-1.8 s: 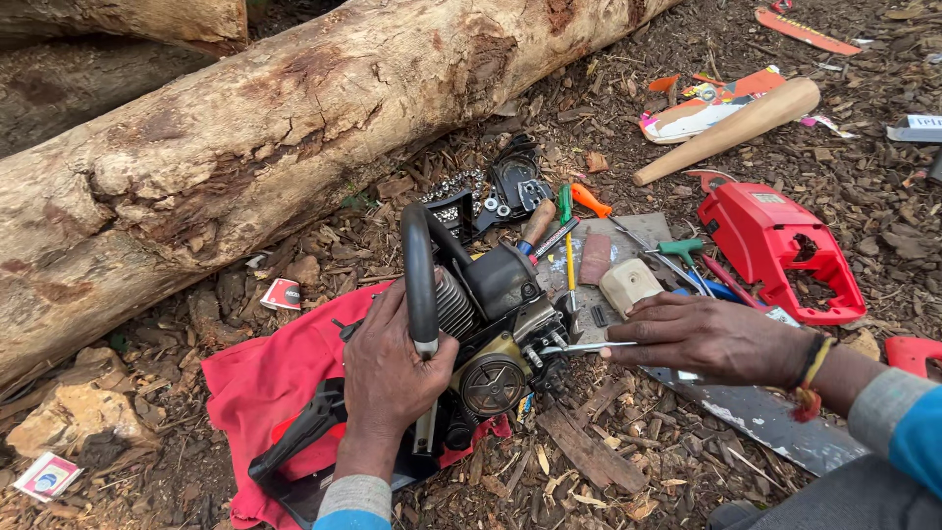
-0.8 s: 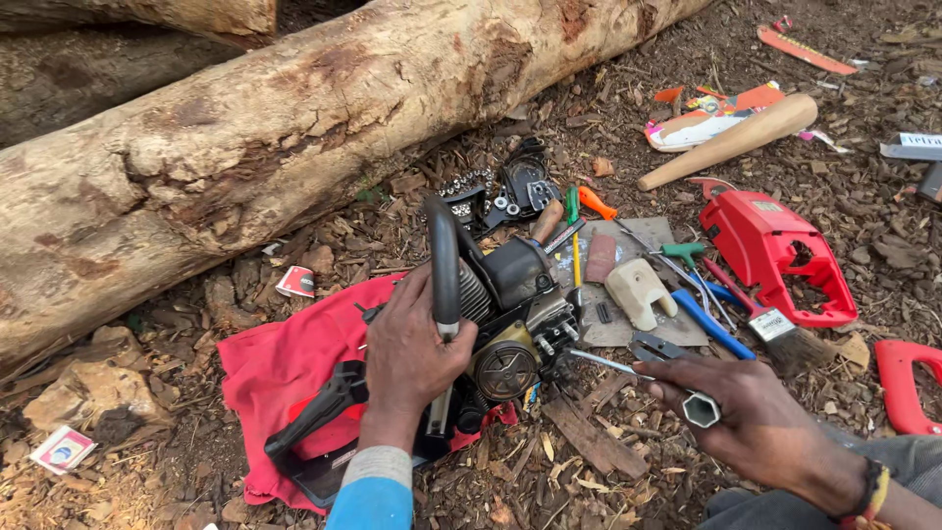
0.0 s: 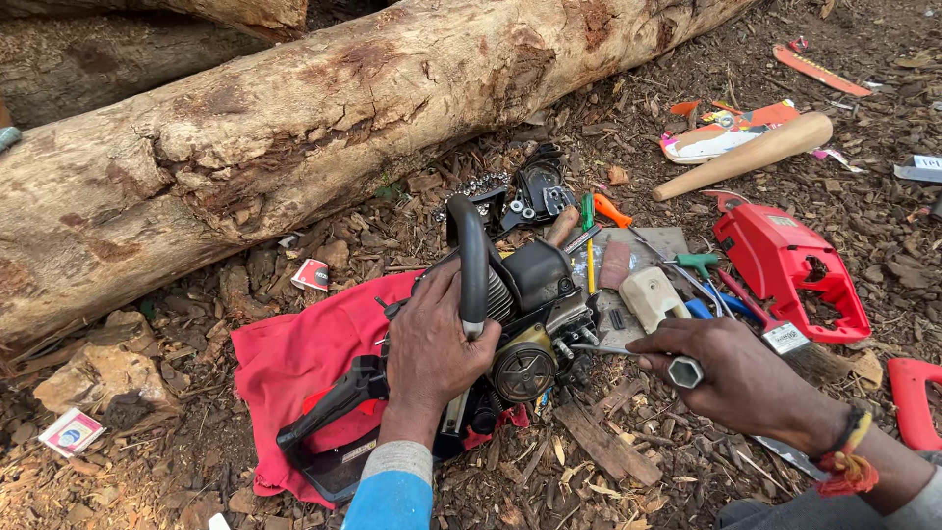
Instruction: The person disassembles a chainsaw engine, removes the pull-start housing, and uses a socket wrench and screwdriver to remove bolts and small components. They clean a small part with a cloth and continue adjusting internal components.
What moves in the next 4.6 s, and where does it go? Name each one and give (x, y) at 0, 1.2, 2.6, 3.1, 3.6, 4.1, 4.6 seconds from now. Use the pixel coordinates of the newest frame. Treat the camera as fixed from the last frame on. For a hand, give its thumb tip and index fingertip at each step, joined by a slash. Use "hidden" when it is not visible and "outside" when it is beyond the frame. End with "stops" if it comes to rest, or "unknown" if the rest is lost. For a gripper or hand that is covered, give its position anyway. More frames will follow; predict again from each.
steel T-shaped socket wrench: (640, 356) (617, 320) (642, 347) (630, 333) (624, 329) (631, 343) (630, 357)
left hand: (491, 321)/(471, 261) (460, 320)/(462, 258) (481, 316)/(472, 255) (479, 319)/(470, 259) (470, 323)/(467, 254) (458, 320)/(461, 256) (464, 314)/(463, 254)
right hand: (645, 363)/(631, 346) (629, 318)/(618, 325) (688, 383)/(643, 337) (701, 342)/(621, 326) (692, 344)/(610, 326) (670, 369)/(620, 342) (698, 405)/(622, 342)

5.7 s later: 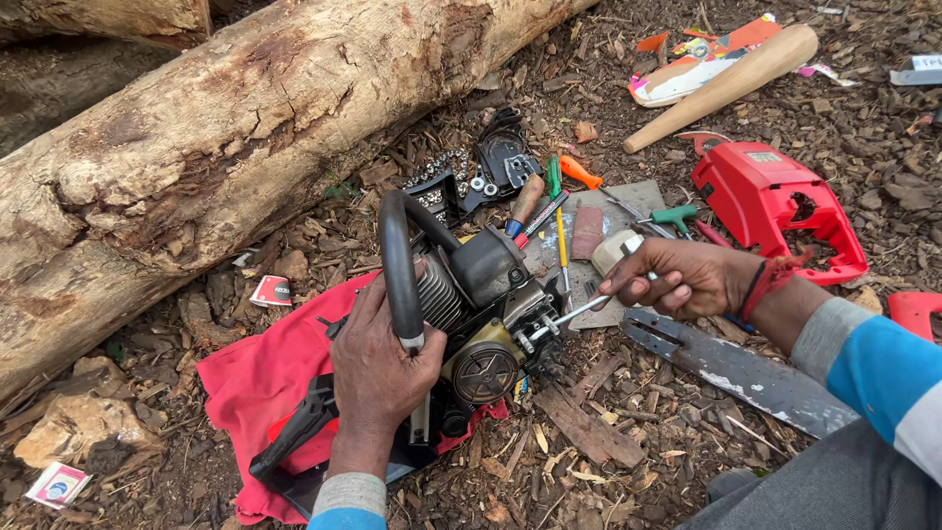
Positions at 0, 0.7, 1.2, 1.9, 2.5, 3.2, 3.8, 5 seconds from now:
black chainsaw engine body: (442, 336) (445, 334) (450, 333) (449, 341) (447, 351) (443, 348) (431, 310) (451, 323)
steel T-shaped socket wrench: (601, 300) (620, 322) (614, 350) (623, 377) (620, 388) (630, 418) (635, 332) (684, 276)
left hand: (424, 328)/(419, 265) (432, 325)/(420, 261) (442, 329)/(424, 267) (484, 362)/(453, 302) (491, 392)/(468, 327) (486, 382)/(464, 315) (407, 288)/(401, 237) (422, 298)/(407, 238)
right hand: (615, 282)/(605, 291) (633, 317)/(624, 322) (624, 351)/(604, 342) (619, 370)/(606, 370) (623, 383)/(609, 381) (640, 401)/(625, 404) (632, 352)/(622, 312) (698, 296)/(690, 283)

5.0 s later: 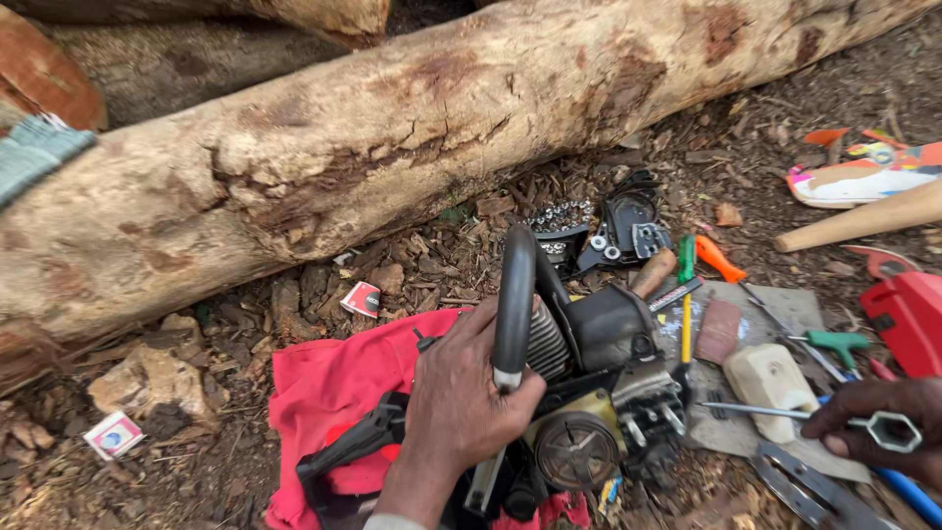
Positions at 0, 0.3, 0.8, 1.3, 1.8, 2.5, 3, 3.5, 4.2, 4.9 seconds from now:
black chainsaw engine body: (537, 397) (564, 391) (555, 406) (533, 409) (531, 432) (589, 441) (589, 441) (589, 441) (589, 441) (564, 425)
steel T-shaped socket wrench: (817, 418) (810, 455) (776, 439) (737, 473) (758, 502) stops
black plastic cover holding screws: (511, 330) (511, 330) (511, 330) (511, 330) (511, 330) (527, 322) (469, 261) (711, 264) (774, 275) (846, 291)
left hand: (530, 372)/(530, 300) (523, 383)/(528, 301) (530, 381)/(521, 309) (571, 424)/(558, 345) (634, 521)/(617, 410) (487, 315)/(477, 309) (416, 261)/(424, 273) (637, 253)/(643, 278) (648, 255)/(644, 268) (665, 412)/(563, 308)
right hand: (826, 446)/(818, 428) (809, 482)/(791, 459) (812, 499)/(770, 464) (760, 505)/(722, 473) (739, 352)/(709, 343) (738, 373)/(730, 381) (802, 343)/(777, 351) (846, 296)/(754, 289) (825, 289)/(805, 294) (881, 299)/(866, 308)

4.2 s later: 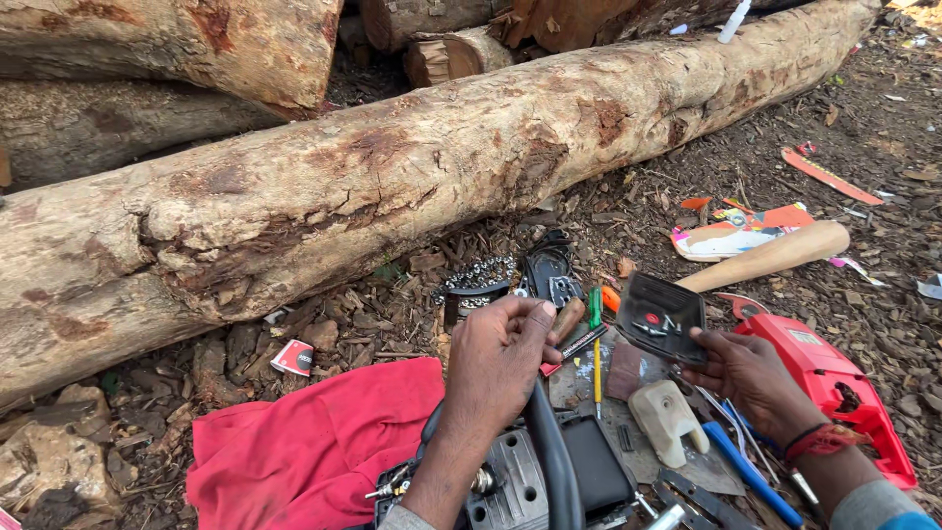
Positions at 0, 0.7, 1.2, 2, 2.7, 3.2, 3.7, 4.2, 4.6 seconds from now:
black chainsaw engine body: (523, 478) (493, 467) (498, 461) (499, 469) (483, 472) (504, 465) (492, 469) (451, 493) (468, 466)
black plastic cover holding screws: (659, 318) (718, 329) (709, 327) stops
wooden-handled tool and red-capped marker: (571, 330) (571, 330) (571, 330) (632, 357) (724, 452) stops
yellow utility knife: (494, 349) (494, 349) (494, 349) (494, 349) (494, 349) (488, 347) (621, 298) (713, 396) (703, 428)
left hand: (552, 307)/(551, 317) (575, 444)/(485, 356) (580, 476)/(555, 432) (605, 471)/(573, 420) (593, 467)/(560, 424) (603, 478)/(547, 403) (608, 467)/(574, 413) (569, 390)/(552, 388) outside/(382, 462)
right hand: (698, 327)/(686, 333) (741, 334)/(733, 341) (626, 358)/(600, 321) (642, 374)/(649, 348) (655, 360)/(660, 343) (525, 359)/(522, 337) (651, 342)/(646, 312) (719, 379)/(724, 357) (544, 391)/(535, 393)

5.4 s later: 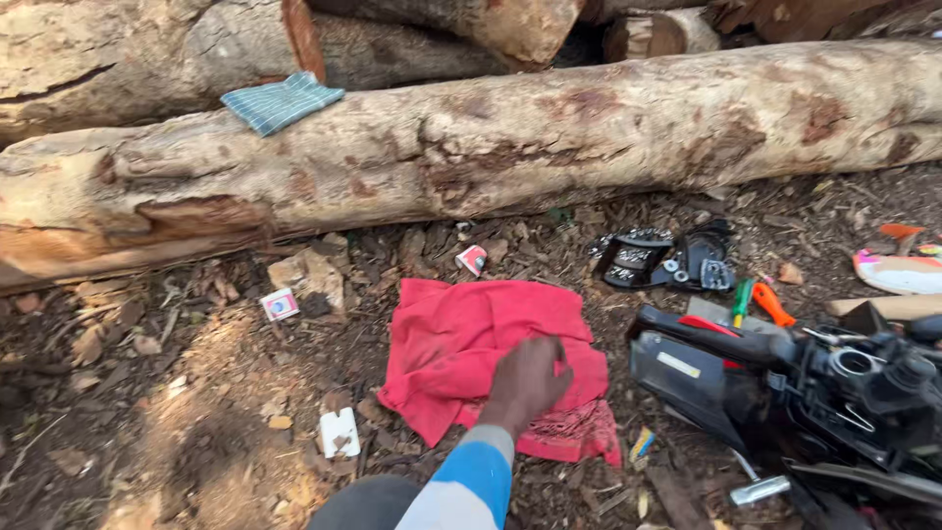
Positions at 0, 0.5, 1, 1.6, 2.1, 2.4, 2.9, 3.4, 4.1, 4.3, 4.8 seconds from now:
black chainsaw engine body: (832, 397) outside outside (938, 480) (880, 454) (820, 403) (569, 319) (593, 311) stops
red cloth with lace trim: (486, 365) (483, 360) (523, 375) (537, 377) (560, 368) (528, 403) stops
left hand: (564, 366)/(556, 357) (581, 412)/(569, 400) (696, 456)/(687, 448) (623, 275)/(624, 270) (514, 344)/(501, 325) (590, 329)/(583, 354) (423, 278)/(420, 297) (483, 259)/(447, 274) (713, 335)/(670, 316) (707, 356)/(672, 332) (710, 344)/(673, 332)
right hand: (831, 365)/(821, 342) (916, 396)/(905, 374) (891, 369)/(884, 351) (931, 376)/(930, 359) (882, 356)/(884, 339) (862, 325)/(862, 303) (694, 270)/(706, 269) (709, 257)/(697, 269) (650, 266)/(641, 245) (671, 215)/(654, 207) (635, 237)/(636, 232)

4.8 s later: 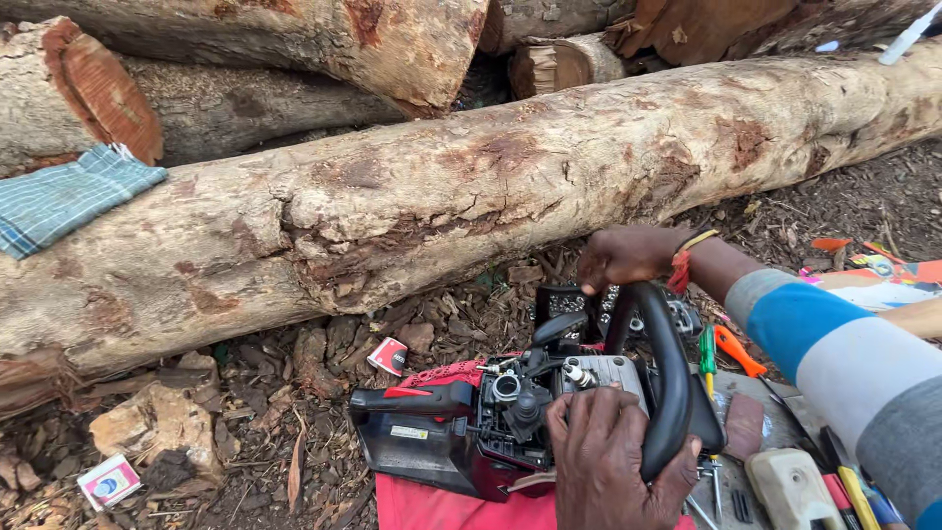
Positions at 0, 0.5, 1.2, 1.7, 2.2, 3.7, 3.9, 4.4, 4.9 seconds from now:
black chainsaw engine body: (537, 415) (532, 418) (533, 415) (547, 433) stops
steel T-shaped socket wrench: (704, 515) (704, 515) (704, 515) (704, 515) (704, 515) outside (781, 502) outside (693, 525)
black clutch cover with hand guard: (618, 314) (613, 278) (718, 291) (744, 298) stops
left hand: (697, 449)/(646, 430) (704, 444)/(649, 425) (691, 437)/(641, 410) outside outside/(885, 506) (621, 475)/(583, 384) (684, 519)/(670, 505) (621, 496)/outside (575, 476)/(595, 490)
right hand: (577, 299)/(575, 288) (592, 264)/(592, 248) (719, 267)/(737, 268) outside/(891, 476) (840, 460)/(808, 455) (713, 520)/(719, 508) (771, 505)/(770, 501) outside outside

